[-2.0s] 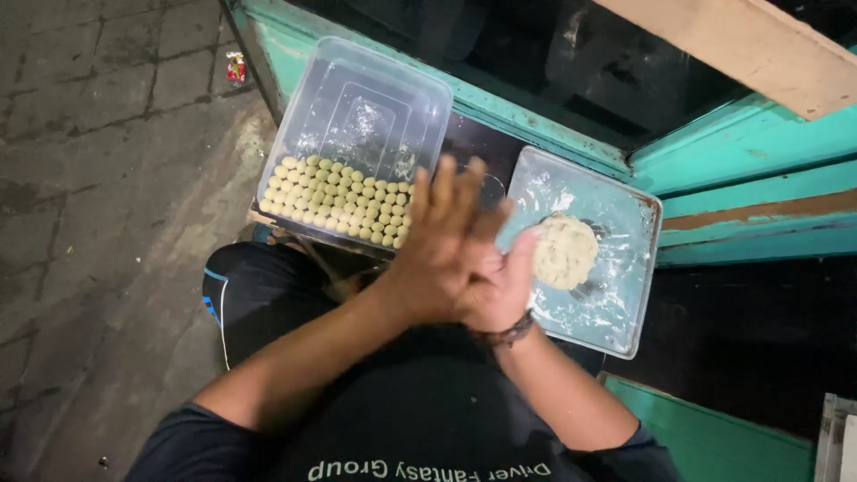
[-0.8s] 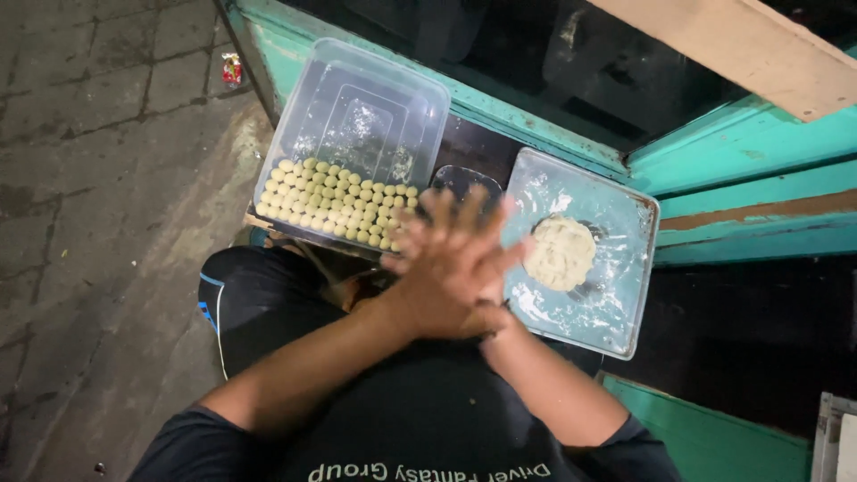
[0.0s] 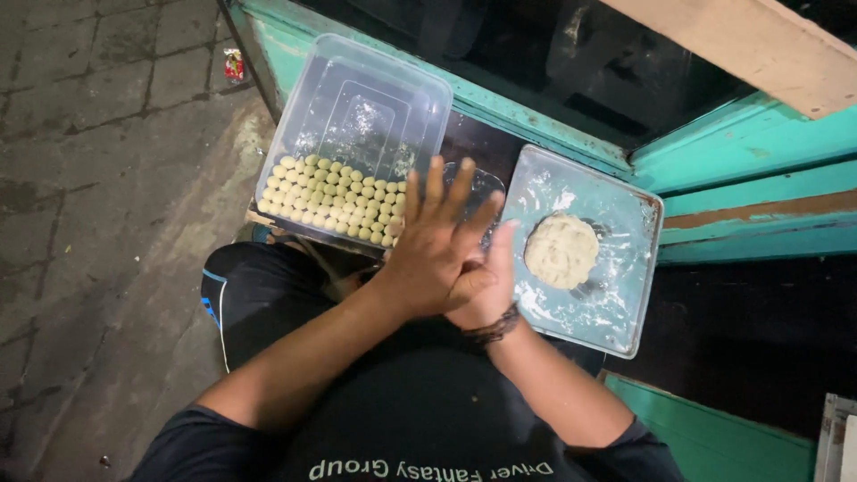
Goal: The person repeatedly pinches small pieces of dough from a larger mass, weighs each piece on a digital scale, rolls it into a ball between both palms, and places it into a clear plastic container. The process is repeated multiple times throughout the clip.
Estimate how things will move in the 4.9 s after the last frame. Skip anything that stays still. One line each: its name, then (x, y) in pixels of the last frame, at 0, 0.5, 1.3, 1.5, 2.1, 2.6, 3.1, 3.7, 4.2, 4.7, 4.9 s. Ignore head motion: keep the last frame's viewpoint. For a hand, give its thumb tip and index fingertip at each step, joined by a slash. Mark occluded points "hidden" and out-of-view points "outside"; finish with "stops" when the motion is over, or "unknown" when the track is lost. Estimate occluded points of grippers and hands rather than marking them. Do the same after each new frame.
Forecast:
left hand: (498, 277)/(496, 197) (508, 321)/(530, 236) (495, 278)/(495, 196) (501, 305)/(510, 220) (496, 274)/(492, 187) (508, 317)/(520, 233) (494, 266)/(493, 184) (467, 236)/(446, 164) (465, 242)/(465, 221) (329, 170)/(325, 161) (309, 161)/(302, 154)
right hand: (515, 220)/(429, 190) (544, 219)/(475, 177) (510, 295)/(506, 218) (543, 208)/(468, 188) (505, 234)/(451, 176) (490, 215)/(428, 183) (493, 214)/(424, 186) (458, 205)/(436, 177) (478, 205)/(441, 182) (532, 235)/(506, 227) (559, 263)/(535, 258)

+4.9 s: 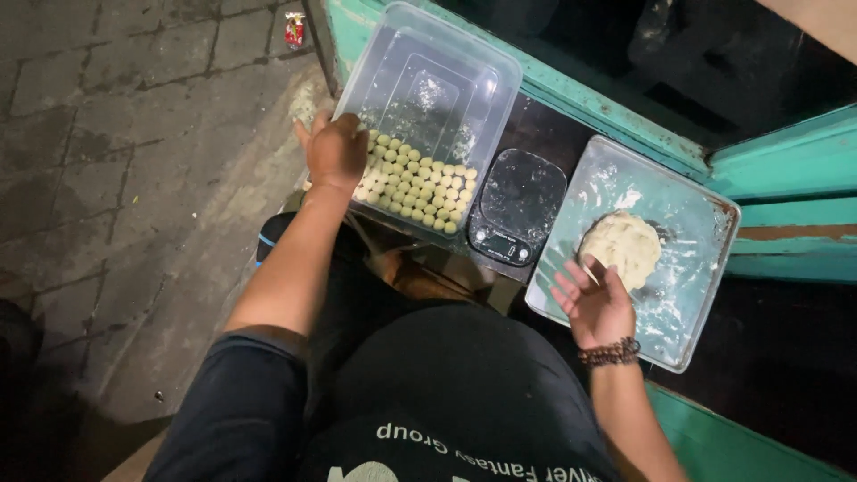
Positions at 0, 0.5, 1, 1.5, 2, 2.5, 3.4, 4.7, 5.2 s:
left hand: (364, 135)/(358, 127) (359, 137)/(358, 132) (346, 181)/(341, 164) (320, 224)/(313, 208) (320, 222)/(314, 206) (316, 233)/(309, 218) stops
right hand: (616, 267)/(590, 258) (645, 295)/(639, 292) (584, 258)/(600, 253) (587, 255)/(596, 260) (591, 266)/(595, 251) (588, 260)/(594, 260) (519, 209)/(529, 207) (592, 272)/(600, 274) (592, 268)/(605, 272)

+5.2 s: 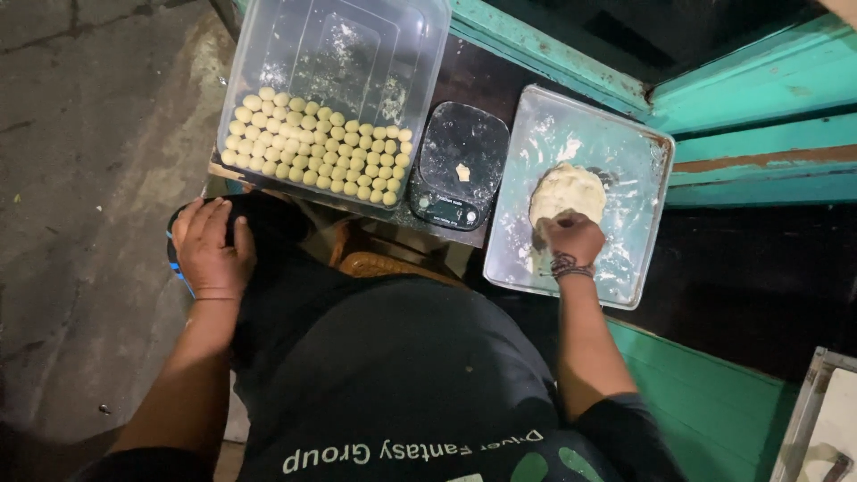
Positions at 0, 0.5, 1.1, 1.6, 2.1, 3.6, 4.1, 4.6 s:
left hand: (241, 217)/(231, 206) (240, 216)/(231, 205) (240, 216)/(231, 206) (240, 215)/(233, 204) (241, 215)/(233, 204) (436, 190)/(459, 141) (509, 311)/(545, 208) (500, 279)/(513, 163)
right hand: (543, 222)/(556, 224) (499, 190)/(486, 178) (482, 177)/(479, 175) (536, 208)/(536, 206) (477, 179)/(467, 161) (478, 179)/(449, 168) (529, 196)/(446, 151) (536, 210)/(437, 167)

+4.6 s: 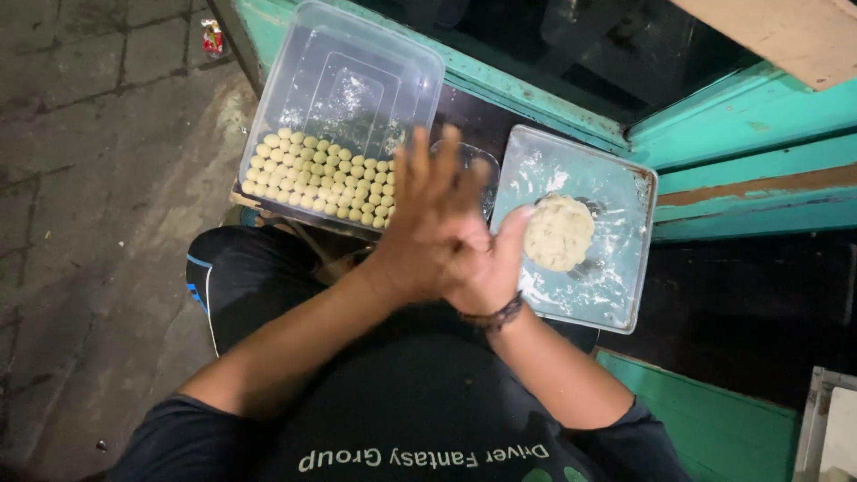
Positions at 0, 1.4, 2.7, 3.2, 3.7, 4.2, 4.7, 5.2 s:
left hand: (481, 271)/(488, 171) (483, 280)/(491, 182) (489, 251)/(486, 172) (488, 285)/(499, 197) (372, 255)/(374, 209) (486, 264)/(485, 182) (484, 284)/(503, 200) (477, 239)/(463, 163)
right hand: (516, 220)/(428, 183) (533, 199)/(443, 167) (508, 193)/(425, 156) (533, 187)/(450, 159) (505, 251)/(476, 186) (518, 197)/(429, 165) (518, 191)/(434, 163) (514, 196)/(435, 163)

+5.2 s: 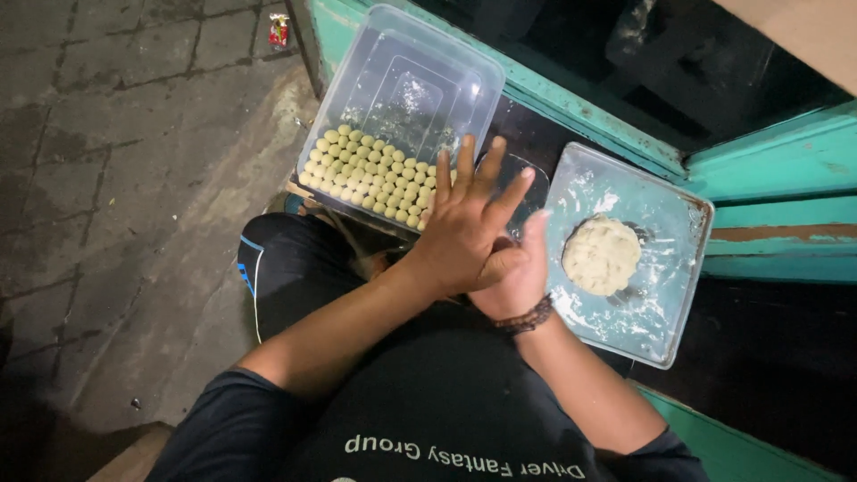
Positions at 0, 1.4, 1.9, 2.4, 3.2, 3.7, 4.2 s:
left hand: (533, 255)/(532, 178) (346, 132)/(341, 122) (341, 131)/(338, 126) (333, 125)/(336, 122) (298, 212)/(293, 200) (302, 215)/(299, 205) (300, 218)/(296, 205)
right hand: (573, 215)/(497, 174) (564, 218)/(539, 206) (617, 274)/(597, 266) (617, 279)/(598, 272) (612, 290)/(611, 289) (571, 262)/(582, 274) (587, 270)/(589, 264)

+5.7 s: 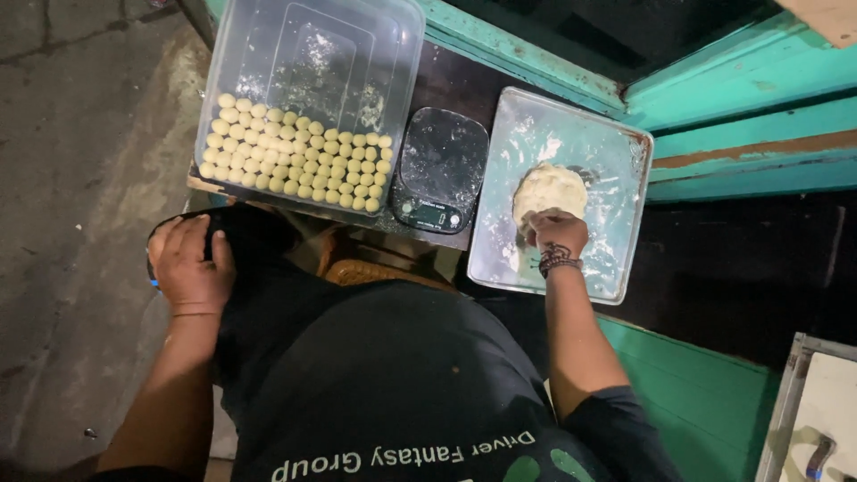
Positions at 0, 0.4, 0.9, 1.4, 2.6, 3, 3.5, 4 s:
right hand: (530, 215)/(533, 227) (516, 201)/(524, 193) (447, 173)/(448, 166) (512, 201)/(513, 197) (522, 222)/(524, 220) (478, 184)/(469, 177) (447, 165)/(453, 159) (471, 166)/(467, 159)

